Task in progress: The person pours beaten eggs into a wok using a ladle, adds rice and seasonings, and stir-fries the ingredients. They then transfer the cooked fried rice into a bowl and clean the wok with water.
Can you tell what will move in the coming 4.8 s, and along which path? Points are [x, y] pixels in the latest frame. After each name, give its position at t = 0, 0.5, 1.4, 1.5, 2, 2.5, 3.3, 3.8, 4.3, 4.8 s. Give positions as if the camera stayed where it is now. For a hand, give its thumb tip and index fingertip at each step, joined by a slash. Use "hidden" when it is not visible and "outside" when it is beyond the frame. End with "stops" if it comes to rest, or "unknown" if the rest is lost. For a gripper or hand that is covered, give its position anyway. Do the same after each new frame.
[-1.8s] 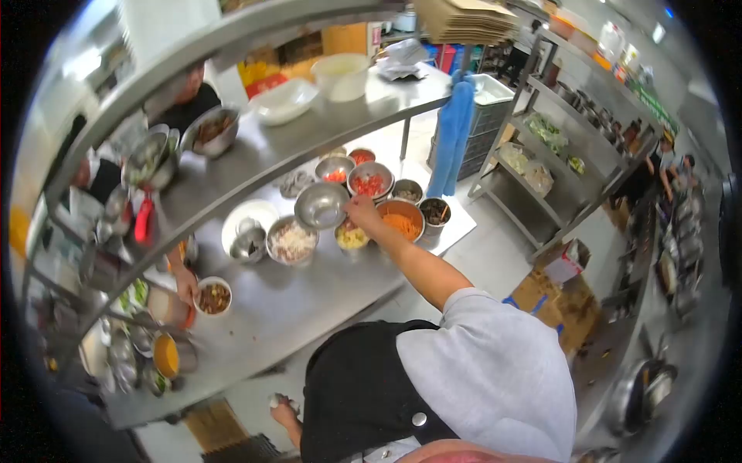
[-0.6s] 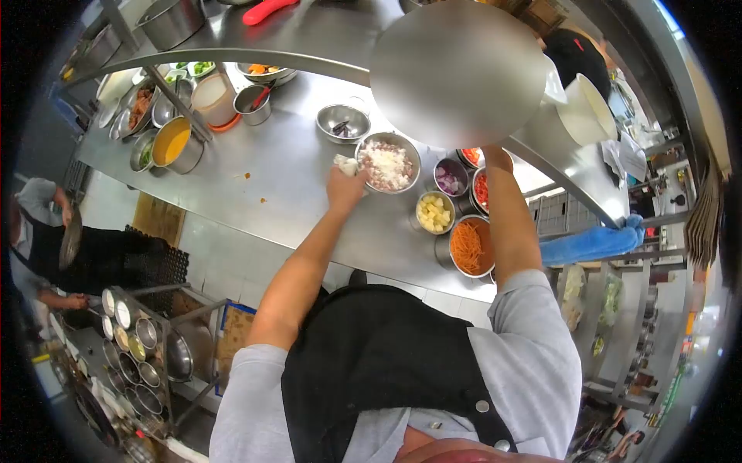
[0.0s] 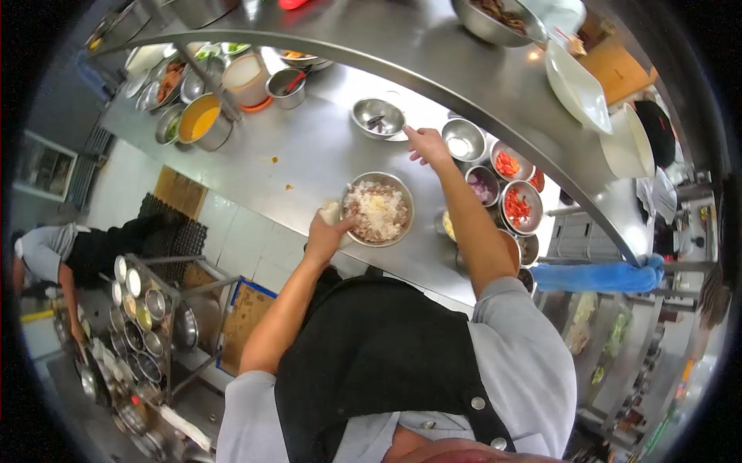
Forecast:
small steel bowl with dark clips: [378, 117] [370, 120] [238, 222] [255, 193] [383, 121] [386, 120] [386, 120] [386, 120] hidden hidden
small white cloth: [332, 214] [287, 270] [209, 361] [211, 369] [229, 358] [271, 315] [268, 361] [273, 430] [297, 448] outside
left hand: [352, 218]/[342, 208] [298, 267]/[291, 260] [215, 359]/[211, 352] [213, 364]/[210, 359] [233, 356]/[225, 351] [280, 312]/[276, 305] [281, 363]/[272, 358] [279, 428]/[274, 427] [294, 450]/[293, 447] outside
right hand: [408, 126]/[414, 140] [391, 127]/[395, 132] [248, 234]/[252, 235] [264, 208]/[269, 209] [399, 132]/[399, 136] [414, 140]/[416, 148] [318, 237]/[321, 220] [301, 362]/[302, 349] [213, 393]/[214, 383] outside

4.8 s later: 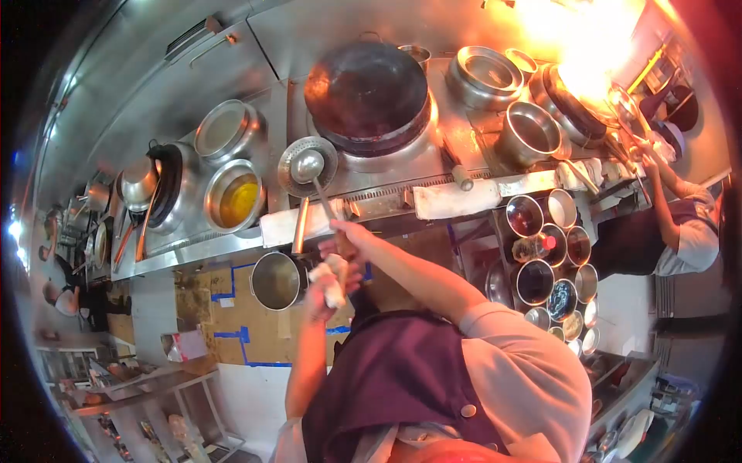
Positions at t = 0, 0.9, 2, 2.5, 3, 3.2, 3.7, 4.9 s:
small white cloth: [332, 279] [353, 149] [329, 136] [328, 135] [333, 139] [331, 136] [336, 138] [311, 128]
steel ladle with wooden handle: [323, 201] [476, 166] [456, 150] stops
bamboo wok brush: [456, 168] [456, 168] [386, 113] [353, 83] [357, 115] [415, 82] [390, 77] [396, 93]
left hand: [330, 276]/[340, 262] [341, 135]/[358, 143] [333, 133]/[322, 141] [329, 132]/[322, 140] [337, 132]/[331, 138] [336, 129]/[332, 134] [331, 124]/[337, 132] [317, 127]/[305, 133]
right hand: [331, 228]/[328, 240] [482, 205]/[490, 190] [377, 97]/[382, 95] [358, 98]/[363, 96] [359, 114]/[364, 111] [407, 83]/[412, 82] [392, 87]/[392, 84] [394, 80]/[397, 80]

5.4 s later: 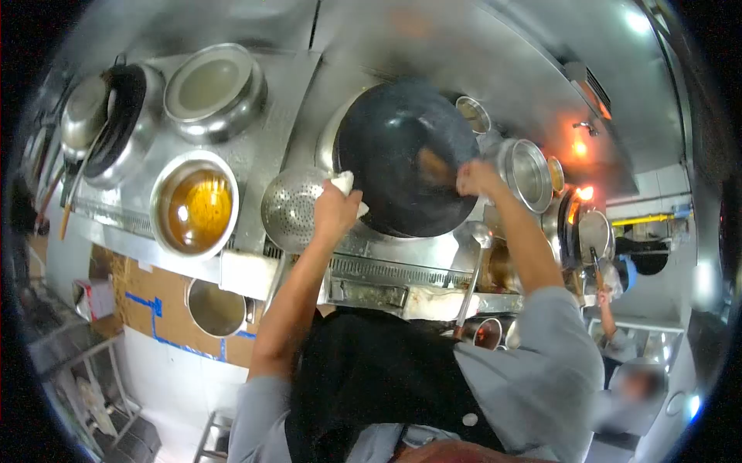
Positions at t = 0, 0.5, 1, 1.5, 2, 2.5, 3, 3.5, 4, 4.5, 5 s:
small white cloth: [345, 189] [361, 212] [365, 219] [337, 283] [280, 362] [252, 401] [228, 359] [228, 379] [211, 327] [401, 269] [343, 346]
steel ladle with wooden handle: [474, 275] [474, 275] [474, 275] [474, 285] [480, 307] [463, 304] [220, 257] [211, 252] [411, 266] [470, 233] [471, 360]
bamboo wok brush: [444, 171] [427, 125] [534, 191] [439, 270] [439, 270] [439, 270] [439, 270] [439, 270] hidden hidden hidden
left hand: [356, 191]/[329, 185] [375, 211]/[356, 206] [380, 217]/[375, 218] [349, 290]/[350, 279] [279, 382]/[274, 377] [257, 389]/[254, 392] [236, 362]/[233, 361] [236, 381]/[234, 382] [220, 332]/[211, 326] [390, 277]/[398, 259] [339, 355]/[342, 341]
right hand: [448, 179]/[449, 175] [428, 151]/[433, 149] [527, 218]/[534, 212] [465, 322]/[474, 312] [457, 342]/[463, 337] [432, 360]/[438, 348] [238, 298]/[236, 287] [229, 292]/[227, 285] [430, 328]/[412, 318] [454, 285]/[467, 265] [436, 393]/[439, 377]

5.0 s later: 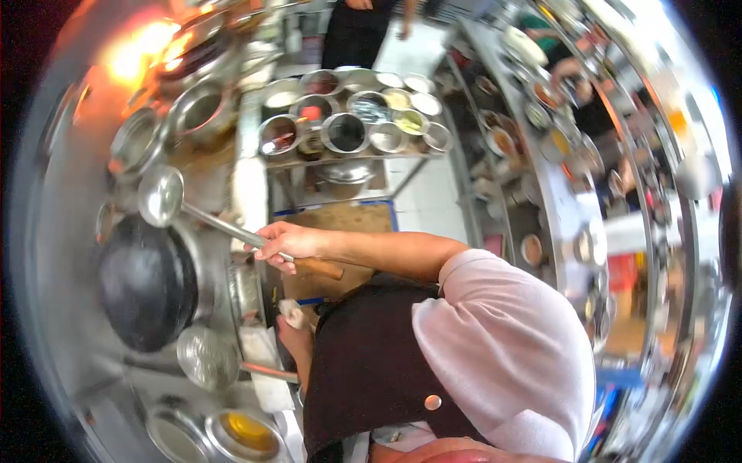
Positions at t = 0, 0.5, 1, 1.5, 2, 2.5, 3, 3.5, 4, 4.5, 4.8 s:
small white cloth: [291, 313] [381, 266] [488, 198] [503, 159] [498, 154] [497, 158] [451, 225] [417, 287] [379, 355] [374, 385] [391, 384]
steel ladle with wooden handle: [220, 225] [539, 157] [589, 173] [584, 152] [581, 146] [582, 148] [591, 166] [570, 182] [423, 218] [179, 270] [152, 246]
left hand: [300, 315]/[288, 313] [388, 274]/[379, 266] [492, 208]/[489, 200] [506, 164]/[500, 159] [501, 158]/[495, 153] [500, 163]/[494, 156] [459, 230]/[450, 226] [428, 290]/[418, 290] [382, 350]/[369, 352] [371, 379]/[373, 381] [386, 374]/[390, 379]
right hand: [260, 257]/[248, 252] [541, 190]/[531, 182] [587, 188]/[584, 188] [588, 164]/[586, 167] [588, 156]/[585, 159] [592, 160]/[589, 162] [594, 179]/[592, 181] [585, 201]/[577, 198] [472, 222]/[465, 225] [199, 256]/[207, 255] [180, 242]/[178, 241]

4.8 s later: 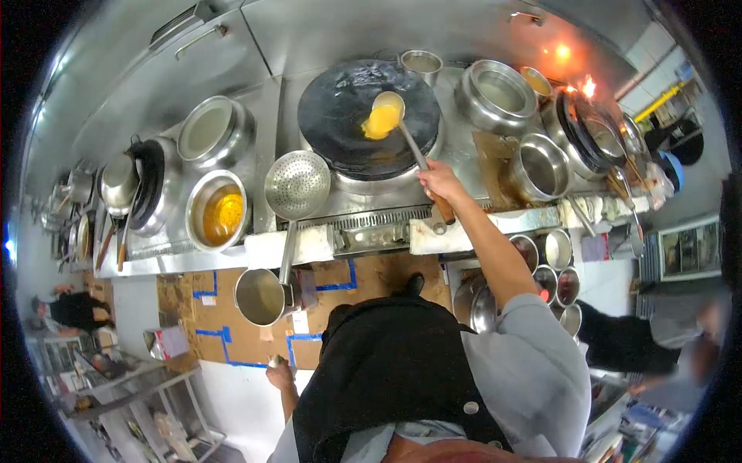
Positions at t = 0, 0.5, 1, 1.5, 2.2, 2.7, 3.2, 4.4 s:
small white cloth: [275, 362] [271, 278] [268, 246] [277, 257] [272, 255] [282, 233] [332, 169] [310, 235]
steel ladle with wooden handle: [412, 144] [387, 138] [384, 146] [376, 135] [387, 140] [368, 150] [392, 132] [446, 159]
black wok: [369, 118] [369, 118] [369, 118] [369, 118] [369, 118] [369, 118] [372, 118] [367, 169]
left hand: [285, 360]/[280, 362] [283, 278]/[272, 276] [277, 247]/[267, 242] [285, 259]/[275, 252] [281, 258]/[273, 251] [292, 236]/[292, 230] [326, 153]/[341, 165] [319, 232]/[320, 229]
right hand: [416, 173]/[416, 168] [401, 173]/[402, 151] [387, 185]/[395, 156] [387, 177]/[390, 152] [388, 179]/[395, 150] [383, 191]/[391, 166] [394, 176]/[400, 150] [447, 224]/[455, 209]

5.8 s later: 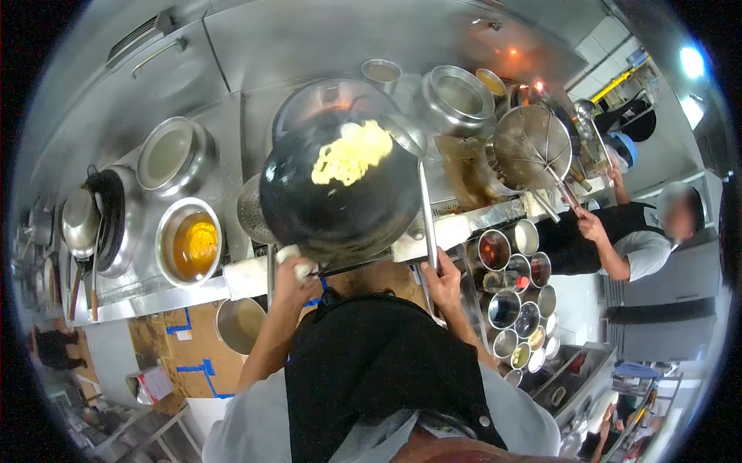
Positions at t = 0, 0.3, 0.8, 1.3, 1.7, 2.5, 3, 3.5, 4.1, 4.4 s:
small white cloth: [297, 263] [292, 212] [290, 282] [337, 250] [329, 193] [334, 239] [313, 282] [318, 183] [336, 299] [359, 356]
steel ladle with wooden handle: [425, 203] [434, 201] [441, 189] [447, 179] [480, 177] [465, 221] [395, 259] [446, 304] [463, 395] outside
black wok: [341, 188] [320, 144] [338, 194] [366, 172] [353, 144] [343, 160] [337, 212] [339, 135] [349, 217] [372, 288]
left hand: [303, 256]/[300, 256] [296, 205]/[297, 204] [294, 266]/[295, 266] [345, 247]/[345, 246] [328, 183]/[329, 184] [339, 231]/[338, 230] [318, 269]/[317, 271] [322, 172]/[325, 176] [336, 281]/[339, 285] [371, 352]/[373, 349]
right hand: [425, 266]/[432, 249] [431, 268]/[434, 251] [443, 255]/[446, 239] [451, 243]/[452, 225] [480, 242]/[481, 223] [456, 289]/[462, 263] [398, 330]/[410, 299] [422, 368]/[441, 345] [435, 421]/[451, 408] outside

